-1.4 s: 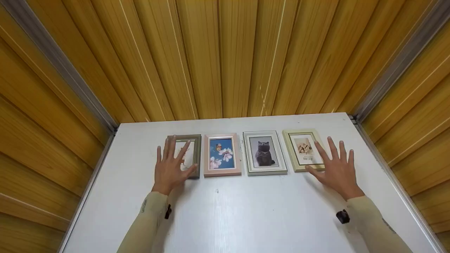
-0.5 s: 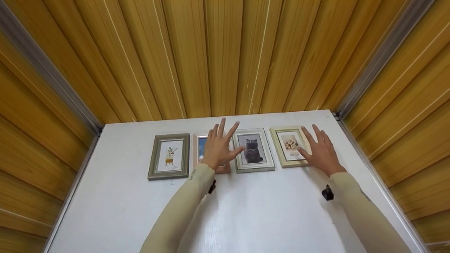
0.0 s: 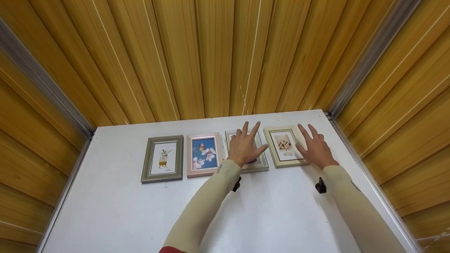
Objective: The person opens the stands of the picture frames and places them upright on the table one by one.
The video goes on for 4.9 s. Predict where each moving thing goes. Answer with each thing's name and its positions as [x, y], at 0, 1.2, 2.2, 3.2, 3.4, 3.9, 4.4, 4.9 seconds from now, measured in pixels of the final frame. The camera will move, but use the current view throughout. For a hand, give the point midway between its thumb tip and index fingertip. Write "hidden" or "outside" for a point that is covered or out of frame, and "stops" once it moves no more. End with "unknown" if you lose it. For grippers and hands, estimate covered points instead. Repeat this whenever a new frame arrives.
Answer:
cream picture frame with bouquet photo: [286, 146] [286, 146] [285, 148] [285, 149] [286, 149] [286, 146] [290, 135] [290, 132]
left hand: [268, 136] [283, 149] [281, 152] [280, 154] [280, 154] [280, 153] [282, 148] [280, 144]
right hand: [302, 137] [305, 140] [305, 151] [306, 153] [305, 152] [305, 151] [311, 137] [311, 135]

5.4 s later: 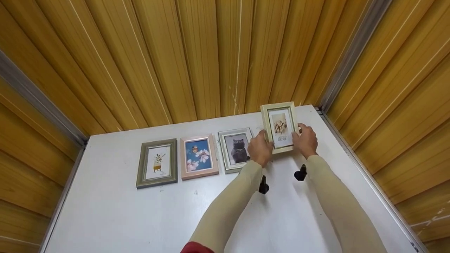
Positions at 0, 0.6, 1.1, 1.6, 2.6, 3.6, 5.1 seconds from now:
right hand: [300, 130] [293, 130] [293, 130] [295, 118] [269, 105] [268, 108] [281, 104]

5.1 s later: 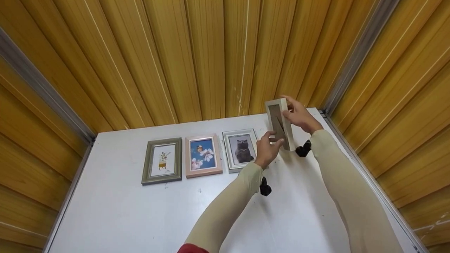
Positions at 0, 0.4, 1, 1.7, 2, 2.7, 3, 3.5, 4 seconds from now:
left hand: [284, 138] [285, 138] [286, 140] [281, 137] [277, 137] [276, 135] [280, 125] [286, 132] [284, 137]

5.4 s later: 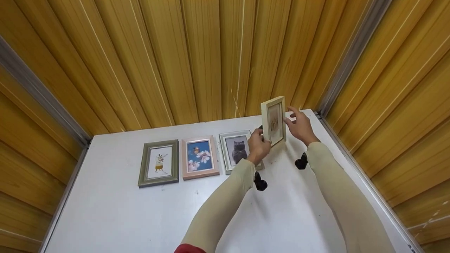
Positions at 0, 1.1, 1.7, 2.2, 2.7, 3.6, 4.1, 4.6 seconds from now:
cream picture frame with bouquet photo: [274, 123] [280, 127] [280, 129] stops
left hand: [272, 140] [270, 140] [273, 135] [273, 140] [274, 141] [273, 140] [269, 138] [255, 130]
right hand: [290, 114] [294, 123] [296, 126] [296, 130] [296, 130] [294, 129] [297, 121] [292, 110]

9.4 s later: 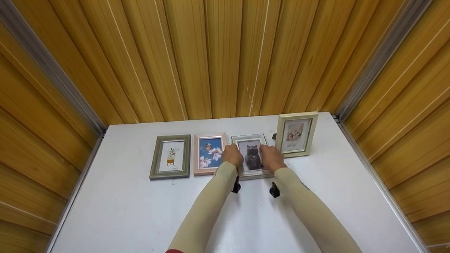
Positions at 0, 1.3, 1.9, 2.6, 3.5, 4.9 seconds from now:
silver picture frame with cat photo: [252, 156] [250, 142] [246, 130] [246, 130] [251, 130] [247, 125]
left hand: [242, 155] [239, 151] [232, 138] [233, 138] [245, 143] [242, 139]
right hand: [265, 154] [265, 139] [266, 129] [266, 127] [266, 126] [254, 105]

